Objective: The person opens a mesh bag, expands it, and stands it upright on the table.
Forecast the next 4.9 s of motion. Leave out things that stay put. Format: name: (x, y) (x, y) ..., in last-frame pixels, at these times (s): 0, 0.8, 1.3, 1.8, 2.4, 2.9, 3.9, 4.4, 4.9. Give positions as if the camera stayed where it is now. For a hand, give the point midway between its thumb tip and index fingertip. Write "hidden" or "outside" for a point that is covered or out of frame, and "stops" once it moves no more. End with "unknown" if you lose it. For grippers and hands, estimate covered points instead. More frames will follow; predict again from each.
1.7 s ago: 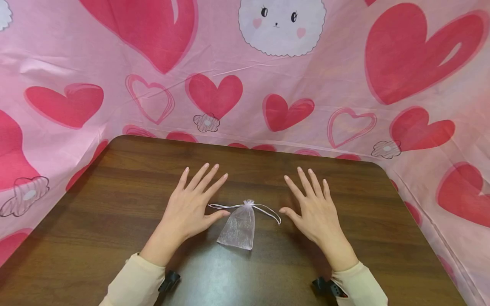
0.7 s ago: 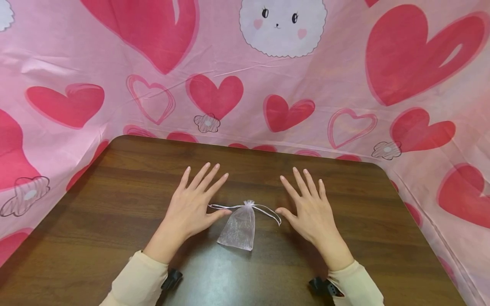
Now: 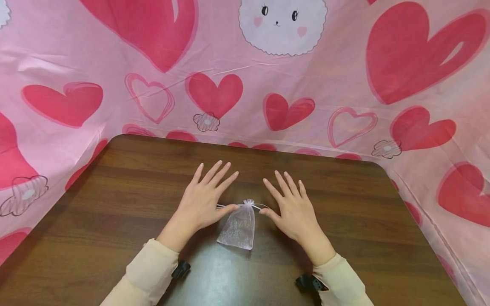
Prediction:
sheer white mesh drawstring bag: (240, 228) (240, 228) (240, 228) (240, 229) (243, 231) (248, 239) (253, 236) (251, 234) (249, 234)
left hand: (237, 191) (242, 194) (245, 197) (246, 204) (244, 214) stops

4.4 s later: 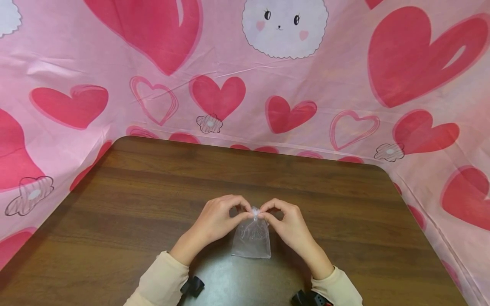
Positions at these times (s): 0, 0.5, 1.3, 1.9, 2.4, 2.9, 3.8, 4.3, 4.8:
sheer white mesh drawstring bag: (253, 235) (250, 235) (249, 230) (249, 228) (250, 228) (251, 226) (254, 224) (253, 221) (252, 220)
left hand: (251, 217) (249, 216) (247, 212) (244, 211) (243, 211) (241, 209) (240, 209) stops
right hand: (259, 217) (260, 216) (262, 213) (266, 211) (269, 210) (271, 209) stops

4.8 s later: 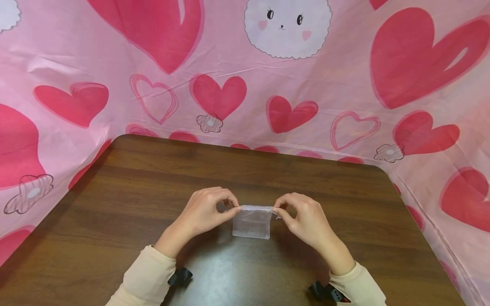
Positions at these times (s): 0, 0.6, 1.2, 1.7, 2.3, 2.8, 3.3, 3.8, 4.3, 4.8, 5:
sheer white mesh drawstring bag: (253, 222) (253, 221) (252, 221) (251, 222) (252, 221) (250, 223) (251, 218) (252, 214) (256, 216) (259, 212) (258, 211)

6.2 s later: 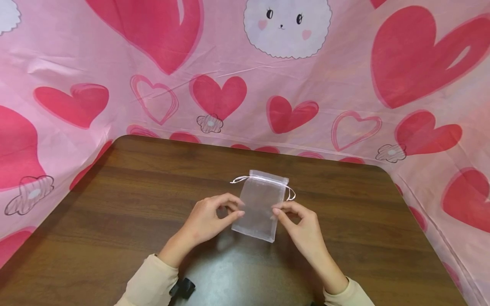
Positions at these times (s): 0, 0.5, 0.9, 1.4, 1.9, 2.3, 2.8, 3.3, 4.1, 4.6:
left hand: (243, 212) (240, 209) (238, 207) (243, 212) (241, 209) (239, 208) (235, 202) (240, 208) stops
right hand: (273, 211) (268, 213) (266, 216) (274, 209) (271, 211) (270, 214) (276, 209) (270, 212) (281, 203) (273, 203)

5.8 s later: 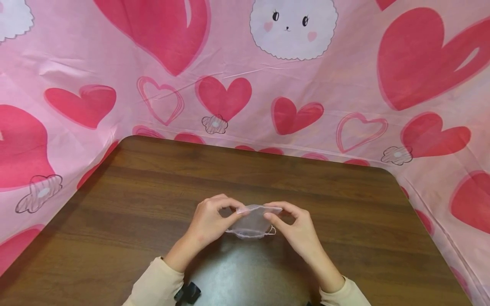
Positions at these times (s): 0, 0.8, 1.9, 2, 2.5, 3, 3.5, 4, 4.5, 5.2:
left hand: (246, 214) (251, 217) (252, 223) (252, 223) (250, 212) (255, 219) (253, 216) (251, 214) (252, 219) (254, 217)

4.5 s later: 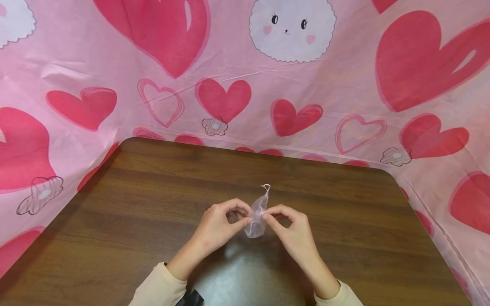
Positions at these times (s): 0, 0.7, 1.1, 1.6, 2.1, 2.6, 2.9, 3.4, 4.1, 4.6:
sheer white mesh drawstring bag: (257, 217) (253, 220) (255, 220) (253, 221) (256, 227) (257, 227) (255, 227) (252, 226) (251, 221) (254, 221)

